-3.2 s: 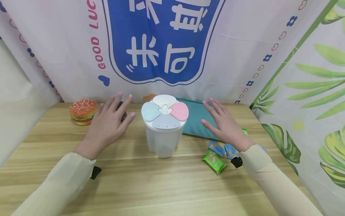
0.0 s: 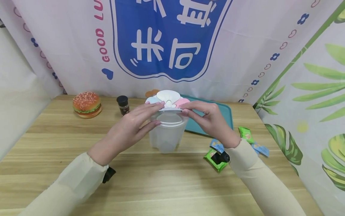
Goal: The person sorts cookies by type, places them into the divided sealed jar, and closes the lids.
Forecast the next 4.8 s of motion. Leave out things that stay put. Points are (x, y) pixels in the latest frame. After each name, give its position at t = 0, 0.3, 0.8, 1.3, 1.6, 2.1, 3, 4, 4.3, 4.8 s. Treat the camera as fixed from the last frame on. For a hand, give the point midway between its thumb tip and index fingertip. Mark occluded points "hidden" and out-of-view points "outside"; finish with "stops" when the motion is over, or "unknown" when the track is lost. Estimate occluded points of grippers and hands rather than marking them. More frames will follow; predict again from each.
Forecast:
green cookie packet: (215, 161) (215, 161) (215, 161) (215, 161) (215, 161) (215, 161) (214, 161) (214, 162) (214, 153) (211, 121)
right hand: (177, 112) (177, 107) (176, 103) (177, 104) (187, 103) (202, 133) (206, 155) (205, 157) (206, 147) (209, 118)

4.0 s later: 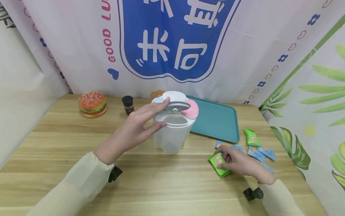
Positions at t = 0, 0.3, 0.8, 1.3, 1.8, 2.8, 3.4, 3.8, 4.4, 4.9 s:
green cookie packet: (219, 164) (220, 156) (218, 123) (194, 107) (177, 115) (175, 131) (173, 148) stops
right hand: (210, 159) (211, 149) (216, 120) (197, 104) (178, 113) (177, 125) (177, 126) (183, 120) (228, 118) (249, 130)

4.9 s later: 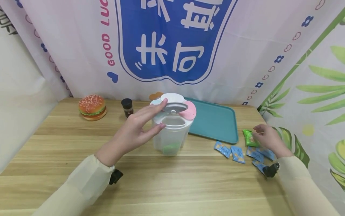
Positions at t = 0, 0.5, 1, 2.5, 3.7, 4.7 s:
green cookie packet: (250, 138) (249, 138) (250, 137) (248, 114) (196, 107) (173, 124)
right hand: (248, 130) (247, 133) (247, 133) (247, 111) (198, 106) (175, 125)

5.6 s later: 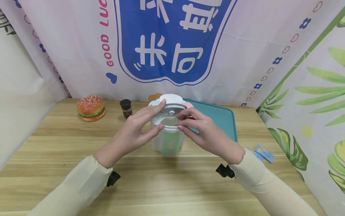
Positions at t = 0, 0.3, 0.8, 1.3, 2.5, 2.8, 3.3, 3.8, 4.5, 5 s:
left hand: (160, 115) (159, 116) (160, 116) (161, 110) (162, 116) (161, 120) (161, 122) (161, 123) (162, 124) (142, 112)
right hand: (174, 128) (175, 126) (180, 107) (178, 108) (179, 117) (180, 122) (178, 125) (178, 128) (177, 128) (194, 102)

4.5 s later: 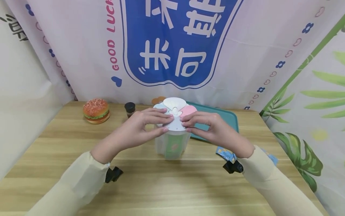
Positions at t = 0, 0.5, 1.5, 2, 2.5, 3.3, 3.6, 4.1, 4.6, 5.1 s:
left hand: (166, 126) (146, 115) unknown
right hand: (180, 130) (198, 105) (185, 110) (190, 115) (195, 130) (197, 140) (197, 140) (206, 126) (189, 128) (183, 135)

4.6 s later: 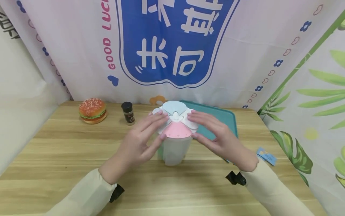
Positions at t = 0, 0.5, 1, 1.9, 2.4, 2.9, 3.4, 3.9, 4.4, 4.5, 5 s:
left hand: (163, 126) (166, 134) (163, 133) (166, 129) (167, 127) stops
right hand: (187, 128) (181, 135) (182, 135) (183, 124) (183, 117) (183, 116) (203, 119) (214, 148) (215, 153) stops

